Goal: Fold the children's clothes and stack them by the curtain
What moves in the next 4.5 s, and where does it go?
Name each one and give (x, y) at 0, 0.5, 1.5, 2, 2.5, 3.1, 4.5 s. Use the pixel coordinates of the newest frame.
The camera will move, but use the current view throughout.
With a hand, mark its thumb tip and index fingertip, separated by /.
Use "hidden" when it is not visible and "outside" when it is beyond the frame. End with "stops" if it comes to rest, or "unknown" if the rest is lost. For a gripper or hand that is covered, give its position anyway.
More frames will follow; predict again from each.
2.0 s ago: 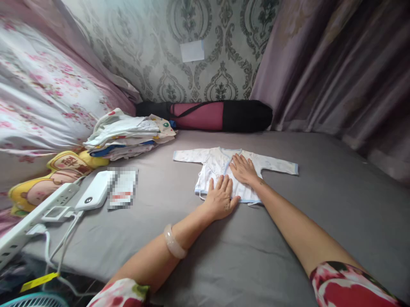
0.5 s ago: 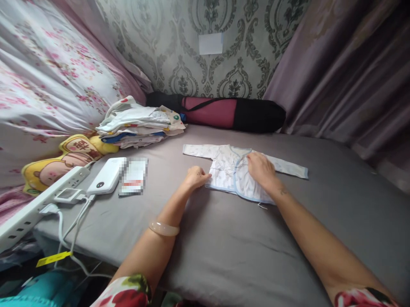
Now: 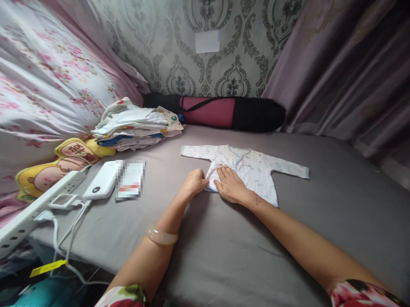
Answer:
left hand: (206, 180)/(206, 181) (206, 182)/(210, 175) (206, 184)/(208, 178) (208, 184)/(209, 179) (208, 187)/(211, 177) (209, 181)/(210, 180) (218, 185)/(222, 176)
right hand: (215, 181)/(218, 168) (215, 176)/(218, 166) (210, 188)/(214, 175) (240, 158)/(237, 163) (240, 161)/(241, 159) (233, 156)/(232, 151) (240, 170)/(245, 161)

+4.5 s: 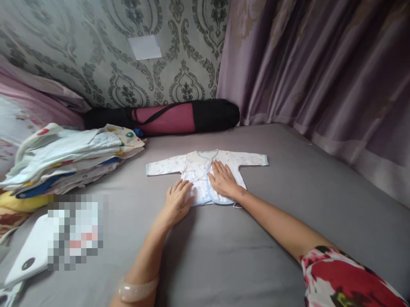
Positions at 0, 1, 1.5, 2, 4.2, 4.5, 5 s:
left hand: (191, 197)/(194, 185) (192, 197)/(199, 198) (197, 190)/(202, 190) (217, 166)/(222, 167) (214, 154)/(210, 150) (212, 157)/(212, 145) (207, 159)/(211, 150)
right hand: (210, 174)/(213, 163) (213, 245)/(205, 219) (269, 152)/(267, 153) (260, 155)/(261, 155) (237, 137)/(231, 139) (234, 147)/(230, 148) (219, 157)/(225, 151)

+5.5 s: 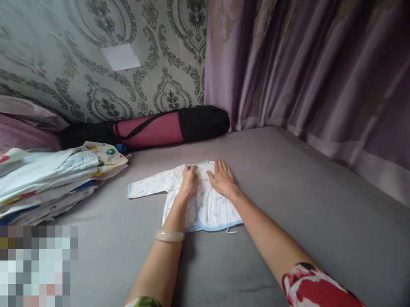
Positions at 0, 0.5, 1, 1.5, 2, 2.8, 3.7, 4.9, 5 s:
left hand: (194, 177)/(197, 167) (193, 174)/(195, 167) (170, 184)/(171, 177) (149, 186)/(152, 181) (137, 190)/(131, 188) (138, 190)/(128, 191) (135, 174)/(134, 174) (179, 183)/(179, 172) (180, 183)/(179, 173)
right hand: (209, 171)/(217, 162) (205, 170)/(211, 160) (201, 172)/(206, 164) (194, 175)/(199, 166) (179, 176)/(181, 166) (167, 182)/(170, 171) (166, 182)/(170, 172) (203, 167)/(202, 167) (204, 168)/(203, 165)

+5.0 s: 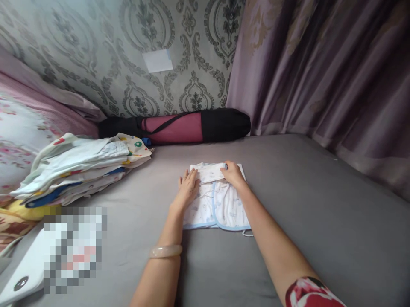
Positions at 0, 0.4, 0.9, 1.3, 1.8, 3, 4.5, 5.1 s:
left hand: (198, 180)/(198, 171) (196, 179)/(196, 170) (204, 187)/(206, 178) (203, 188)/(206, 180) (202, 188)/(206, 181) (191, 189)/(189, 190) (208, 175)/(209, 167) (213, 178)/(212, 169)
right hand: (222, 169)/(221, 166) (228, 170)/(224, 166) (209, 180)/(208, 170) (212, 176)/(213, 167) (222, 175)/(223, 166) (191, 177)/(192, 168) (213, 178)/(212, 167) (217, 179)/(215, 169)

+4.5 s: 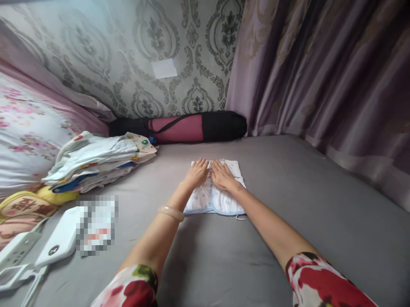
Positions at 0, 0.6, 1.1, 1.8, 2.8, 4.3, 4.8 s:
white baby shirt with blue trim: (215, 187) (215, 187) (215, 187) (215, 187) (216, 189) (216, 171) (217, 171)
right hand: (212, 172)/(211, 163) (215, 174)/(214, 165) (219, 171)/(220, 163) (242, 173)/(241, 165) (250, 213)/(241, 204) (231, 163)/(224, 161) (232, 160)/(231, 159)

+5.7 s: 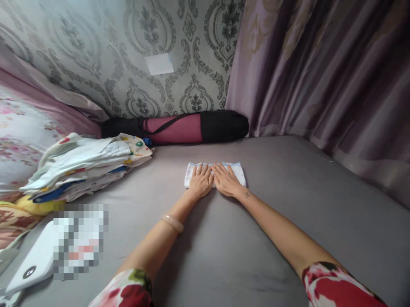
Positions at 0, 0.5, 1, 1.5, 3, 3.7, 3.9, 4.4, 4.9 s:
left hand: (213, 176)/(212, 167) (213, 177)/(205, 166) (202, 173)/(197, 165) (202, 171)/(197, 164) (210, 175)/(203, 167) (214, 177)/(211, 168) (211, 173)/(209, 166) (204, 171)/(204, 165) (206, 171)/(204, 165)
right hand: (215, 178)/(211, 167) (216, 177)/(217, 167) (226, 173)/(229, 164) (228, 171)/(229, 163) (221, 175)/(224, 166) unknown

